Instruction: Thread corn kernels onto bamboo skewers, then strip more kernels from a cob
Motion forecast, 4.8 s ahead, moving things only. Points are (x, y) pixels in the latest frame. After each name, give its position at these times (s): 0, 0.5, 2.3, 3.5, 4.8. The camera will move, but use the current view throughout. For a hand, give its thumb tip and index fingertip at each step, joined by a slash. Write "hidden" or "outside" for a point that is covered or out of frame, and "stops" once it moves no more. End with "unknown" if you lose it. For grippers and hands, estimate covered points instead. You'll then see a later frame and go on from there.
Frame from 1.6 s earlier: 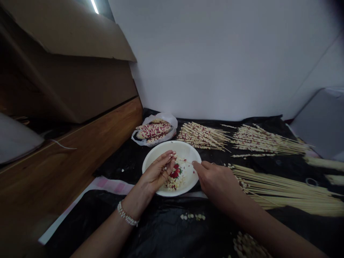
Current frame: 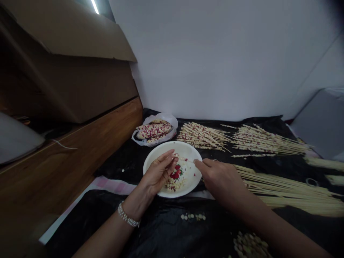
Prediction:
handful of white and red corn kernels: (168, 168) (170, 168) (175, 174) (167, 170) (170, 169)
right hand: (207, 171)/(198, 169) (203, 173)/(195, 174) (196, 171)/(191, 160) (204, 169)/(196, 166) (206, 169)/(194, 161)

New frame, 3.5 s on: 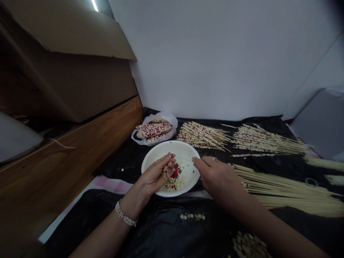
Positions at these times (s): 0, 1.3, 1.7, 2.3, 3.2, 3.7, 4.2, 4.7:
handful of white and red corn kernels: (166, 170) (169, 169) (170, 169) (173, 170) stops
left hand: (171, 156)/(174, 154) (174, 158)/(176, 154) (175, 158)/(177, 156) (181, 161)/(182, 161) (175, 160)/(178, 153) (179, 161)/(181, 154) (177, 159)/(180, 154) (177, 160)/(179, 154)

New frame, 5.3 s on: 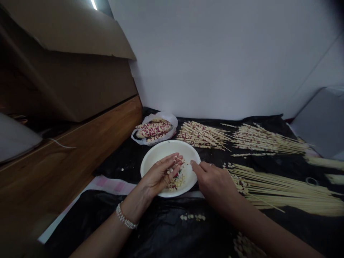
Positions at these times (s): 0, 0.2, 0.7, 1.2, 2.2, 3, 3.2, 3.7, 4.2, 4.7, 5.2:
left hand: (175, 159)/(177, 154) (176, 160)/(176, 155) (176, 161)/(177, 156) (177, 162)/(178, 157) (176, 169)/(178, 154) (177, 166)/(180, 155) (177, 162)/(181, 157) (175, 160)/(180, 156) stops

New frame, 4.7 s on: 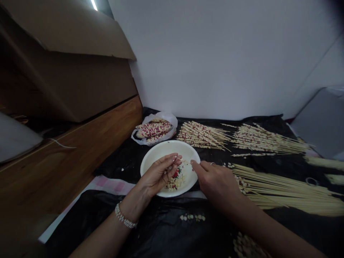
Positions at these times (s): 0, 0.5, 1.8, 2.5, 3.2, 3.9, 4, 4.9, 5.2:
left hand: (175, 159)/(177, 155) (175, 160)/(177, 155) (178, 162)/(179, 159) (172, 172)/(178, 152) (174, 163)/(179, 156) (174, 161)/(177, 155) stops

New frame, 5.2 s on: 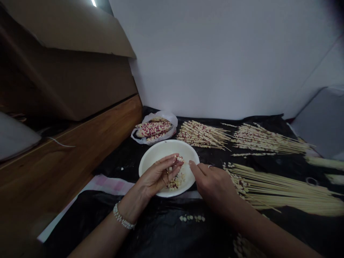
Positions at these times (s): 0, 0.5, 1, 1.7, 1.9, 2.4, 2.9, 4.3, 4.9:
bamboo skewer threaded with corn kernels: (185, 162) (185, 161) (186, 162) (199, 162) (198, 163) (185, 164) (190, 163) (199, 159) (191, 168)
handful of white and red corn kernels: (170, 168) (169, 169) (168, 168) (156, 159) (160, 160) (171, 171) (171, 168) (161, 166) (165, 175)
left hand: (175, 160)/(176, 154) (175, 161)/(175, 156) (173, 160)/(172, 154) (157, 151)/(157, 146) (161, 153)/(162, 148) (177, 163)/(176, 158) (172, 157)/(177, 152) (163, 152)/(170, 158) (171, 158)/(176, 159)
right hand: (200, 172)/(190, 163) (197, 172)/(190, 164) (202, 172)/(191, 160) (205, 166)/(211, 179) (204, 167)/(208, 179) (194, 171)/(200, 181) (198, 168)/(193, 165) (202, 163)/(198, 163) (199, 171)/(196, 175)

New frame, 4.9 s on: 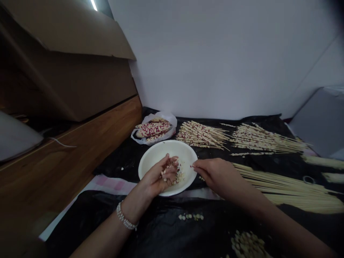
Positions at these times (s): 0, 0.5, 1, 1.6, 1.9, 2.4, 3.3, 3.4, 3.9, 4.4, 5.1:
bamboo skewer threaded with corn kernels: (190, 166) (188, 162) (187, 161) (187, 161) (186, 159) (184, 159) (185, 159) (185, 159) (184, 159) (183, 159) (195, 155)
handful of white and red corn kernels: (166, 172) (169, 165) (166, 168) (168, 166) (166, 168) (166, 168) (166, 168) (165, 168) (165, 168) (166, 168) (174, 165)
left hand: (171, 156)/(176, 157) (174, 168)/(176, 154) (170, 159)/(171, 153) (172, 161)/(175, 154) (170, 158)/(171, 153) (171, 158)/(172, 155) (170, 157)/(171, 153) (170, 157)/(170, 153) (169, 158)/(169, 152) (171, 158)/(171, 153) (177, 161)/(180, 152)
right hand: (198, 168)/(195, 172) (201, 167)/(194, 169) (200, 167)/(193, 169) (200, 167)/(194, 169) (200, 166)/(190, 162) (201, 168)/(189, 161) (202, 167)/(190, 161) (201, 168)/(190, 161) (200, 169)/(188, 160) (200, 171)/(187, 160) (208, 167)/(199, 158)

